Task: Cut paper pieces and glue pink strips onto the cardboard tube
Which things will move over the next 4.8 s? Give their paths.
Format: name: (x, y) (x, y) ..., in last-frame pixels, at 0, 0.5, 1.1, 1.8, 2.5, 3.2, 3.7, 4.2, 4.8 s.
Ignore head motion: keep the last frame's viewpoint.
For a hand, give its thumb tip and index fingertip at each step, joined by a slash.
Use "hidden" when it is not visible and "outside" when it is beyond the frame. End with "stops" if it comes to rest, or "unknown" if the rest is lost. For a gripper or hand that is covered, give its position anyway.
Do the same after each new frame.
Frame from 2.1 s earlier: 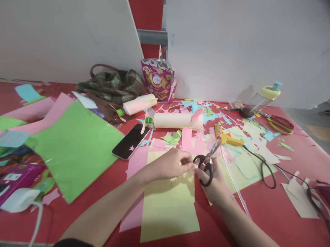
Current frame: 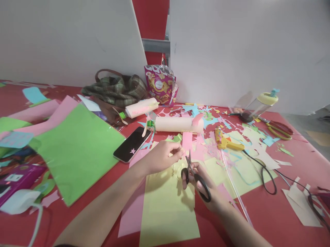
left hand: (184, 152)/(176, 160) (184, 154)/(175, 163) (184, 155)/(176, 163) (183, 156)/(179, 164) (183, 157)/(177, 165) (181, 157)/(175, 166) (183, 157)/(175, 165) (185, 157)/(176, 166) (189, 156)/(183, 166)
right hand: (199, 183)/(193, 174) (199, 183)/(192, 175) (199, 182)/(193, 175) (197, 183)/(193, 176) (198, 182)/(193, 176) (196, 182)/(193, 177) (197, 181)/(193, 176) (199, 180)/(194, 177) (197, 176)/(196, 175)

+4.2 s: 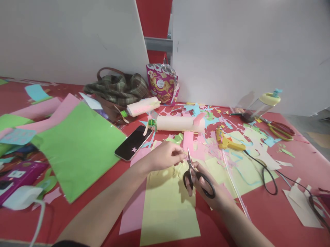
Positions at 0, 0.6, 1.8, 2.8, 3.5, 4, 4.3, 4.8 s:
black-handled scissors: (192, 170) (194, 168) (197, 168) (205, 163) (207, 165) (202, 169) (208, 166) (218, 164)
small yellow paper piece: (187, 154) (189, 155) (193, 153) (195, 163) (196, 170) (193, 173) (196, 170) (202, 166)
left hand: (186, 156)/(178, 165) (191, 155)/(184, 165) (195, 154)/(191, 166) (197, 162)/(188, 171) (198, 173)/(190, 181) (195, 177)/(188, 183) (194, 170)/(186, 176) (205, 169)/(196, 178)
right hand: (200, 179)/(195, 176) (199, 175)/(197, 174) (199, 176)/(198, 170) (204, 170)/(206, 165) (197, 175)/(208, 166) (193, 180)/(204, 169) (198, 175)/(209, 168) (206, 169)/(218, 165)

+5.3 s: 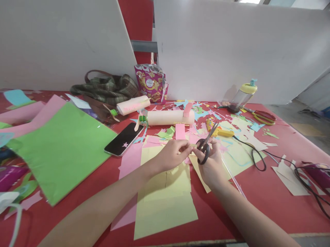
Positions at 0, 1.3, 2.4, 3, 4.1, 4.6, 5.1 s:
black-handled scissors: (206, 142) (186, 154) (186, 153) (186, 153) (186, 155) stops
small yellow paper piece: (192, 147) (180, 139) (182, 138) (181, 138) (181, 139) stops
left hand: (193, 148)/(190, 156) (181, 139)/(176, 148) (183, 138)/(178, 147) (182, 139)/(178, 148) (181, 139)/(175, 148) stops
right hand: (196, 149)/(206, 144) (190, 162)/(188, 156) (192, 162)/(188, 156) (192, 163)/(188, 156) (192, 164)/(187, 157) (189, 165)/(187, 159) (188, 164)/(187, 159)

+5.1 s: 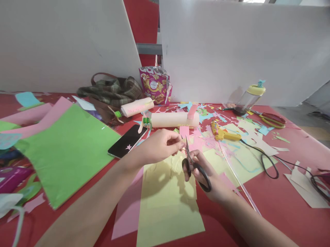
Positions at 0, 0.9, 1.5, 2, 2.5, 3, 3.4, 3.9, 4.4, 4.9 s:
black-handled scissors: (191, 161) (191, 159) (193, 157) (193, 156) stops
small yellow paper piece: (185, 143) (185, 143) (188, 141) (189, 141) stops
left hand: (185, 144)/(179, 154) (187, 144)/(180, 155) (188, 144)/(185, 154) (190, 143)/(186, 155) (193, 144)/(187, 155) (193, 144)/(189, 155) stops
right hand: (195, 171)/(194, 164) (198, 170)/(194, 164) (199, 168)/(194, 161) (200, 167)/(195, 161) (199, 164)/(196, 161) stops

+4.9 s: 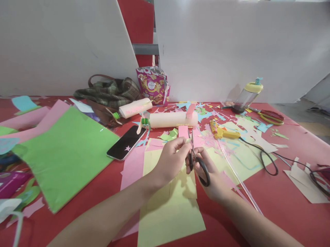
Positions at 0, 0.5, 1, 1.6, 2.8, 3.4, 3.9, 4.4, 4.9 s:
black-handled scissors: (194, 155) (193, 155) (199, 150) (204, 151) (204, 149) (187, 161) stops
small yellow paper piece: (189, 141) (189, 141) (190, 148) (190, 159) (189, 152) (179, 140) (180, 143) stops
left hand: (191, 144)/(189, 156) (191, 144)/(186, 155) (189, 150)/(186, 161) (188, 162)/(182, 169) (190, 151)/(182, 161) (181, 141)/(174, 150) (180, 144)/(172, 153) stops
right hand: (197, 162)/(194, 160) (195, 163)/(195, 159) (198, 156)/(199, 155) (192, 163)/(201, 154) (193, 160)/(202, 153) (192, 174)/(190, 164) (195, 172)/(190, 165) stops

